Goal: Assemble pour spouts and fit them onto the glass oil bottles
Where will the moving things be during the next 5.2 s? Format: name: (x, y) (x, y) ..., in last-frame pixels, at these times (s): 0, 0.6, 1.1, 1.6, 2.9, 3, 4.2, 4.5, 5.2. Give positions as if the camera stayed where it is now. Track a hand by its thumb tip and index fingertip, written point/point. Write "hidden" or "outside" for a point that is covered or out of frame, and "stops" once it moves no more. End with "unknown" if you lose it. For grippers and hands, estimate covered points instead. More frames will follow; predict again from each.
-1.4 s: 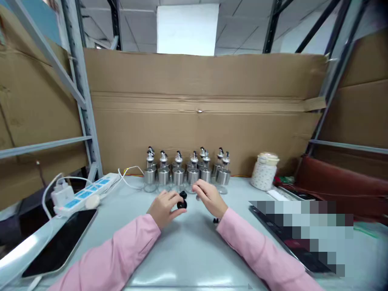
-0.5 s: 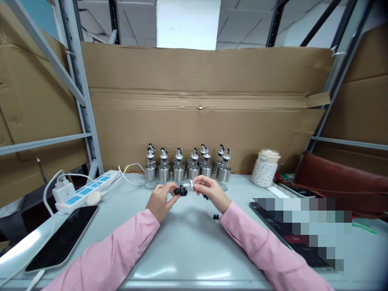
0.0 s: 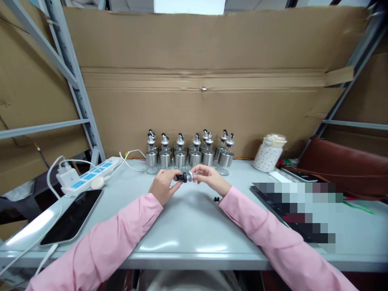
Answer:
black spout stopper: (182, 177) (184, 180) (185, 181) (183, 180) (187, 185) (187, 186) (186, 188) (186, 189) (185, 183)
silver pour spout: (189, 176) (190, 180) (190, 182) (188, 180) (187, 180) (187, 180) (185, 183) (185, 184) (185, 178)
left hand: (181, 179)/(182, 176) (183, 183)/(185, 179) (183, 186)/(187, 181) (182, 183)/(183, 181) (185, 189)/(185, 182) (185, 190)/(184, 182) (185, 195)/(185, 180) (185, 196)/(185, 182) (184, 190)/(181, 178)
right hand: (191, 178)/(192, 174) (191, 183)/(191, 179) (190, 184)/(191, 181) (186, 186)/(184, 179) (189, 193)/(183, 186) (189, 193)/(183, 187) (190, 195)/(182, 188) (191, 195)/(183, 188) (189, 190)/(182, 181)

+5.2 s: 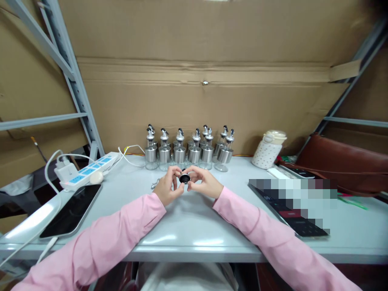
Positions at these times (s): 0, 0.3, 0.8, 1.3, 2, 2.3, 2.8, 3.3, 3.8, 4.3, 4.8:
silver pour spout: (184, 173) (184, 171) (184, 171) (184, 172) (182, 174) (184, 176) (185, 176) (180, 175) (185, 182) stops
black spout lever: hidden hidden hidden hidden hidden (203, 174) (203, 173) (190, 182) stops
left hand: (183, 185)/(180, 173) (181, 180)/(182, 172) (183, 182)/(184, 172) (184, 183)/(185, 175) (182, 185)/(187, 175) (180, 188)/(187, 180) (180, 188)/(188, 183) (179, 184)/(182, 180) (185, 189)/(186, 190) stops
right hand: (188, 185)/(182, 176) (186, 181)/(181, 171) (185, 182)/(183, 171) (184, 183)/(188, 176) (184, 182)/(185, 170) (208, 165)/(204, 166) (207, 175)/(204, 177) (193, 183)/(194, 183) (191, 183)/(192, 180) (188, 183)/(187, 180) (188, 180)/(189, 178)

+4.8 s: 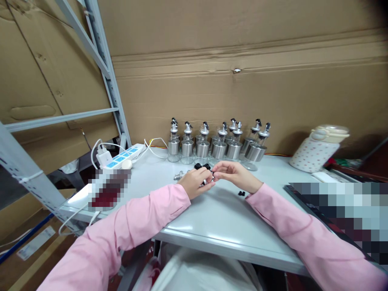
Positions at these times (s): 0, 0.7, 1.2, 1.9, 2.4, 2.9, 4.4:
silver pour spout: (209, 179) (209, 185) (210, 185) (210, 181) (207, 179) (210, 181) (214, 204)
black spout lever: (213, 178) (214, 184) (214, 184) (215, 181) (211, 179) (215, 179) (217, 202)
left hand: (214, 183)/(209, 184) (218, 193)/(208, 185) (217, 194)/(207, 184) (217, 190)/(206, 181) (215, 189)/(202, 179) (211, 186)/(208, 179) (223, 210)/(213, 201)
right hand: (213, 175)/(213, 173) (213, 177)/(214, 177) (212, 178)/(215, 178) (214, 175)/(214, 176) (212, 182)/(212, 175) (218, 186)/(215, 177) unknown

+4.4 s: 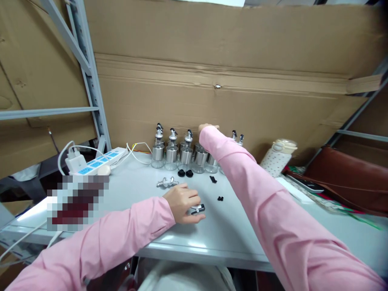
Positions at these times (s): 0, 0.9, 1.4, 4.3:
silver pour spout: (196, 211) (168, 153) (194, 157) (201, 134)
black spout lever: (199, 209) (169, 149) (198, 149) hidden
glass oil bottle with steel sleeve: hidden (199, 185) (192, 196) (199, 151)
left hand: (204, 217)/(195, 208) (175, 158)/(173, 150) (201, 168)/(200, 155) unknown

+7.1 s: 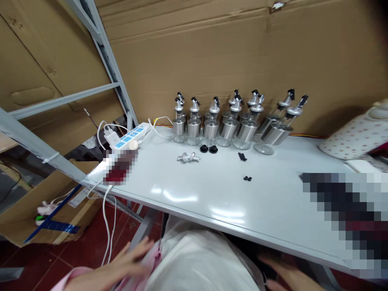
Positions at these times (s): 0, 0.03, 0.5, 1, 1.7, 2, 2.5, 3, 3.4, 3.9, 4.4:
silver pour spout: (194, 158) (194, 158) (194, 158) (194, 158) (195, 157) (202, 155) (211, 182) (206, 173) (208, 175) (221, 185) (222, 187)
small black spout cap: (246, 179) (246, 179) (246, 179) (246, 179) (246, 179) (246, 179) (242, 188) (238, 199) (235, 208) (248, 185) (241, 181)

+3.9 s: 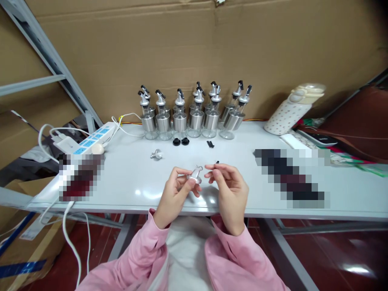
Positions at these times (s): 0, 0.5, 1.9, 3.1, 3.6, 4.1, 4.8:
silver pour spout: (195, 175) (196, 177) (190, 170) (200, 172) (203, 171) (201, 168) (214, 165)
small black spout cap: (214, 171) (209, 168) (196, 161) (207, 164) (209, 162) (215, 161) (225, 161)
left hand: (195, 178)/(191, 177) (198, 181)/(192, 175) (190, 174)/(190, 166) (195, 177)/(199, 167) unknown
right hand: (213, 170)/(213, 168) (209, 170)/(209, 168) (190, 182)/(198, 161) (197, 178)/(209, 165) (201, 175)/(210, 162) (200, 176)/(210, 164) (217, 170)/(225, 163)

